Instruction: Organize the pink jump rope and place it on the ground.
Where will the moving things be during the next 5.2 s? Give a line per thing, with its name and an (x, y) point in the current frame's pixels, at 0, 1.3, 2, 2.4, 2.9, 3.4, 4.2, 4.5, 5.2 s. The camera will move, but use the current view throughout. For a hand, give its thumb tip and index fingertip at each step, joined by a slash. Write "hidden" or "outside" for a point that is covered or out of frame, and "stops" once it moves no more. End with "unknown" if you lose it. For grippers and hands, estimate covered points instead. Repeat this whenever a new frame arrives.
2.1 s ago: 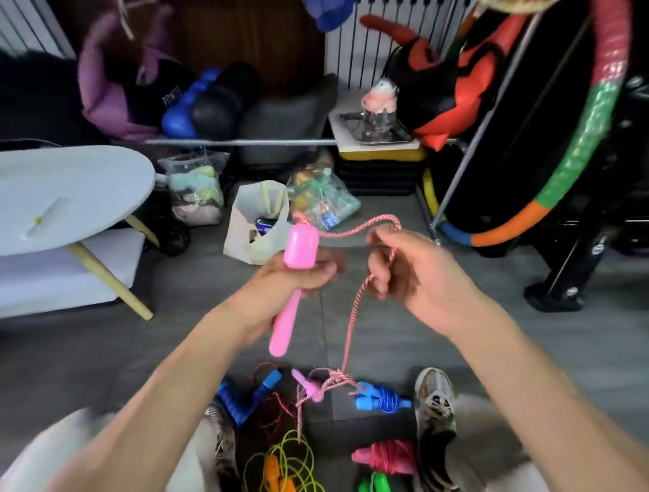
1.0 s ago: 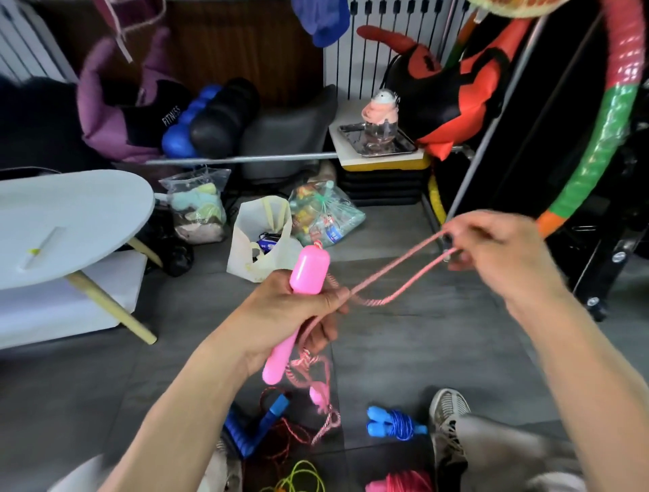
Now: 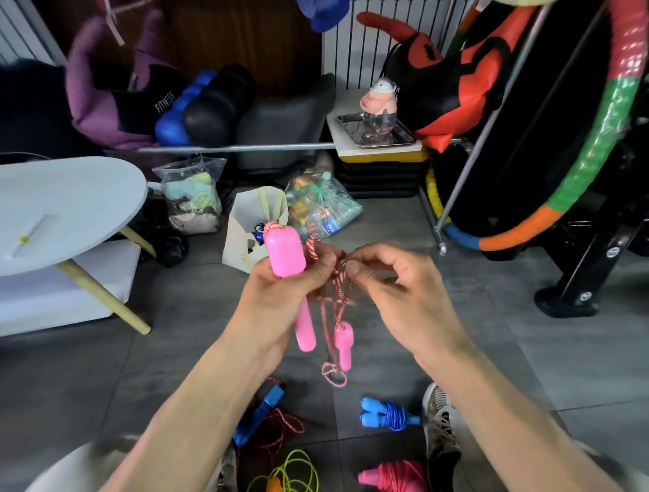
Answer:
pink jump rope with red-and-white striped cord: (293, 270) (222, 255) (231, 248) (193, 218) (274, 256) (254, 247) (303, 283) (289, 279) (278, 277)
left hand: (336, 264)/(339, 256) (259, 229)/(262, 228) (263, 224)/(268, 223) (223, 209)/(218, 220) (313, 250)/(317, 248) (295, 240)/(294, 259) (348, 284)/(347, 298) (335, 282)/(332, 303) (326, 274)/(325, 298)
right hand: (348, 265)/(343, 267) (501, 239)/(500, 228) (416, 257)/(410, 252) (491, 242)/(476, 242) (427, 284)/(440, 265) (348, 257)/(344, 275) (348, 302)/(337, 287) (508, 204)/(502, 202) (507, 208)/(495, 202)

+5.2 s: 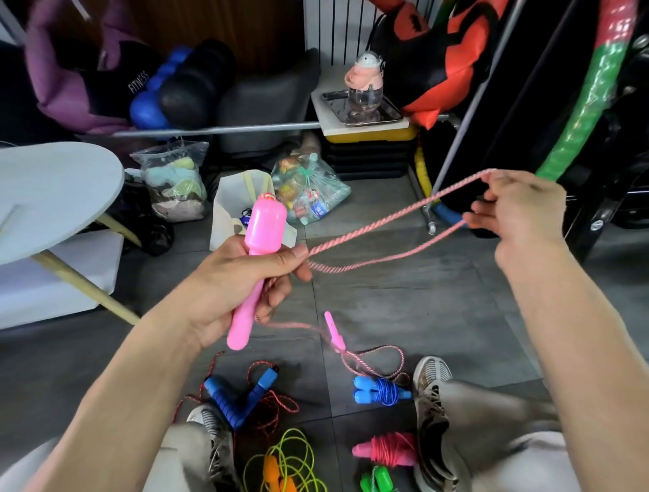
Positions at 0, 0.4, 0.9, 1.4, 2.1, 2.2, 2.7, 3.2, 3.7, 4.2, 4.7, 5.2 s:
pink jump rope with red-and-white striped cord: (259, 259) (265, 261) (233, 245) (254, 260) (261, 261) (261, 262) (255, 272) (266, 260) (262, 256) (252, 258) (240, 260) (269, 263)
left hand: (306, 252)/(306, 277) (316, 249)/(319, 272) (284, 227)/(285, 252) (310, 246)/(301, 269) (309, 252)/(316, 271) (307, 251)/(314, 272) (307, 262)/(284, 287) (311, 259)/(322, 253) (308, 250)/(306, 267) (304, 240)/(306, 265) (300, 252)/(288, 277) (321, 250)/(322, 271)
right hand: (492, 181)/(480, 175) (322, 271)/(308, 258) (476, 188)/(471, 164) (402, 195)/(390, 193) (339, 254)/(331, 246) (357, 229)/(352, 229) (531, 172)/(520, 167) (328, 287)/(309, 252) (404, 206)/(410, 198) (349, 245)/(337, 203) (484, 182)/(476, 162) (364, 222)/(353, 225)

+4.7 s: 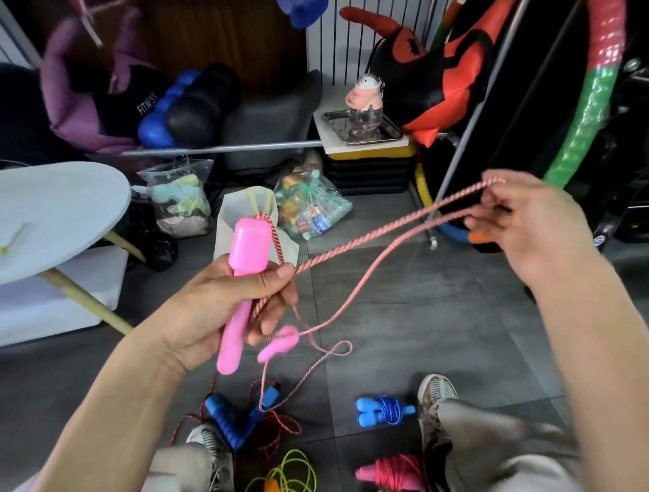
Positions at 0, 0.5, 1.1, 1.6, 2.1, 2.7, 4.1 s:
pink jump rope with red-and-white striped cord: (243, 282) (272, 284) (269, 305) (288, 295) (317, 285) (343, 265) (329, 257)
left hand: (301, 277)/(290, 300) (322, 272)/(323, 293) (274, 232)/(285, 242) (326, 283)/(335, 283) (344, 305)/(349, 306) (348, 280)/(343, 308) (332, 270)/(329, 287)
right hand: (481, 203)/(473, 184) (365, 242)/(353, 246) (276, 327)/(271, 306) (319, 258)/(324, 256) (313, 244)/(294, 250) (340, 227)/(323, 219) (346, 223)/(330, 216)

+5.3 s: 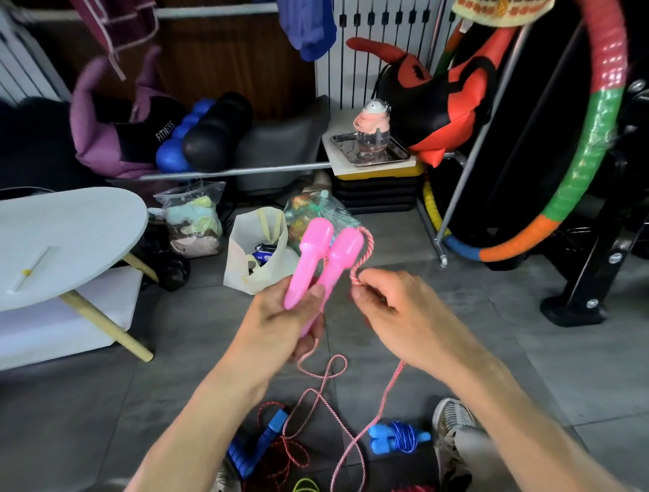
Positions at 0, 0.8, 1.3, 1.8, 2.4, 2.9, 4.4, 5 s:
pink jump rope with red-and-white striped cord: (319, 274) (328, 277) (320, 272) (412, 349) (336, 274) (327, 269) (355, 309) (336, 281)
left hand: (318, 289)/(322, 297) (335, 293)/(340, 308) (322, 290)/(317, 308) (393, 378)/(388, 381) (346, 305)/(339, 332) (333, 297)/(322, 273) (354, 326)/(340, 341) (341, 296)/(335, 321)
right hand: (356, 288)/(372, 307) (341, 306)/(359, 321) (362, 307)/(373, 317) (401, 279)/(399, 276) (381, 278)/(393, 303) (377, 280)/(383, 303) (417, 245)/(422, 238) (364, 289)/(348, 285)

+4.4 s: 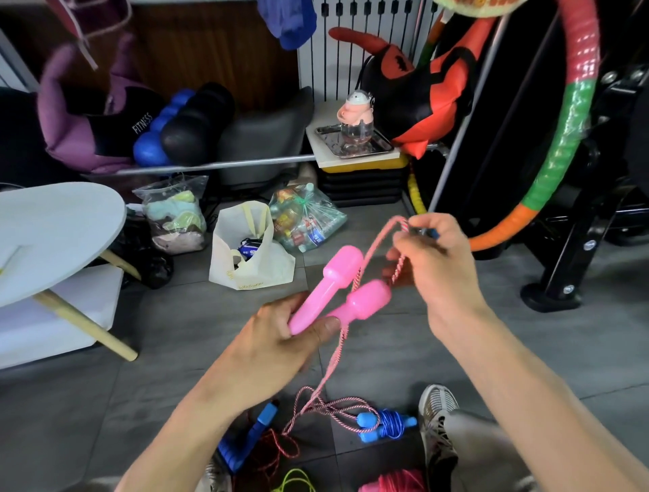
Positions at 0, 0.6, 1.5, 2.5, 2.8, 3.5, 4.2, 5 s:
pink jump rope with red-and-white striped cord: (337, 299) (318, 272) (289, 265) (337, 272) (301, 265) (311, 276) (349, 336) (345, 302)
left hand: (336, 316)/(322, 332) (322, 286)/(317, 312) (295, 272)/(296, 295) (342, 306)/(345, 317) (305, 280)/(314, 293) (314, 290)/(320, 305) (345, 351)/(343, 357) (338, 326)/(339, 328)
right hand: (397, 234)/(402, 228) (346, 280)/(329, 276) (340, 292)/(340, 305) (356, 282)/(384, 293) (352, 239)/(340, 270) (332, 300)/(328, 307) (338, 330)/(355, 310) (341, 265)/(342, 279)

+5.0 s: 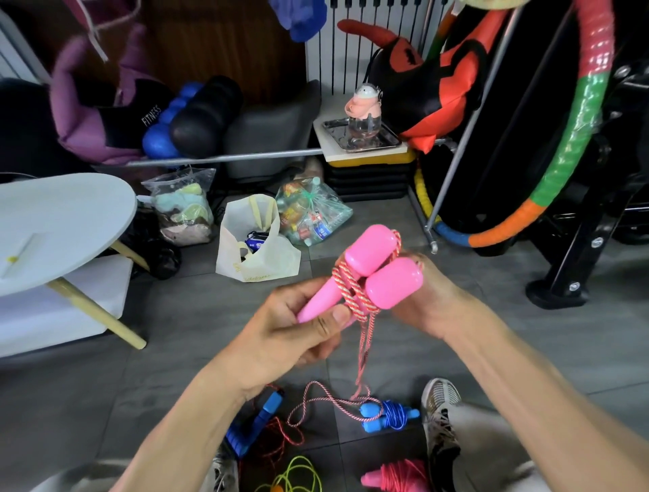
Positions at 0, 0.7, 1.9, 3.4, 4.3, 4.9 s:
pink jump rope with red-and-white striped cord: (355, 289) (321, 258) (304, 270) (320, 259) (334, 288) (374, 332)
left hand: (349, 311)/(350, 313) (321, 276)/(321, 296) (298, 291)/(287, 295) (315, 281)/(301, 284) (323, 309)/(312, 308) (356, 331)/(345, 333)
right hand: (352, 253)/(352, 267) (333, 266)/(357, 289) (335, 306)/(324, 304) (331, 289)/(329, 301) (330, 302)/(348, 286) (344, 303)/(362, 301)

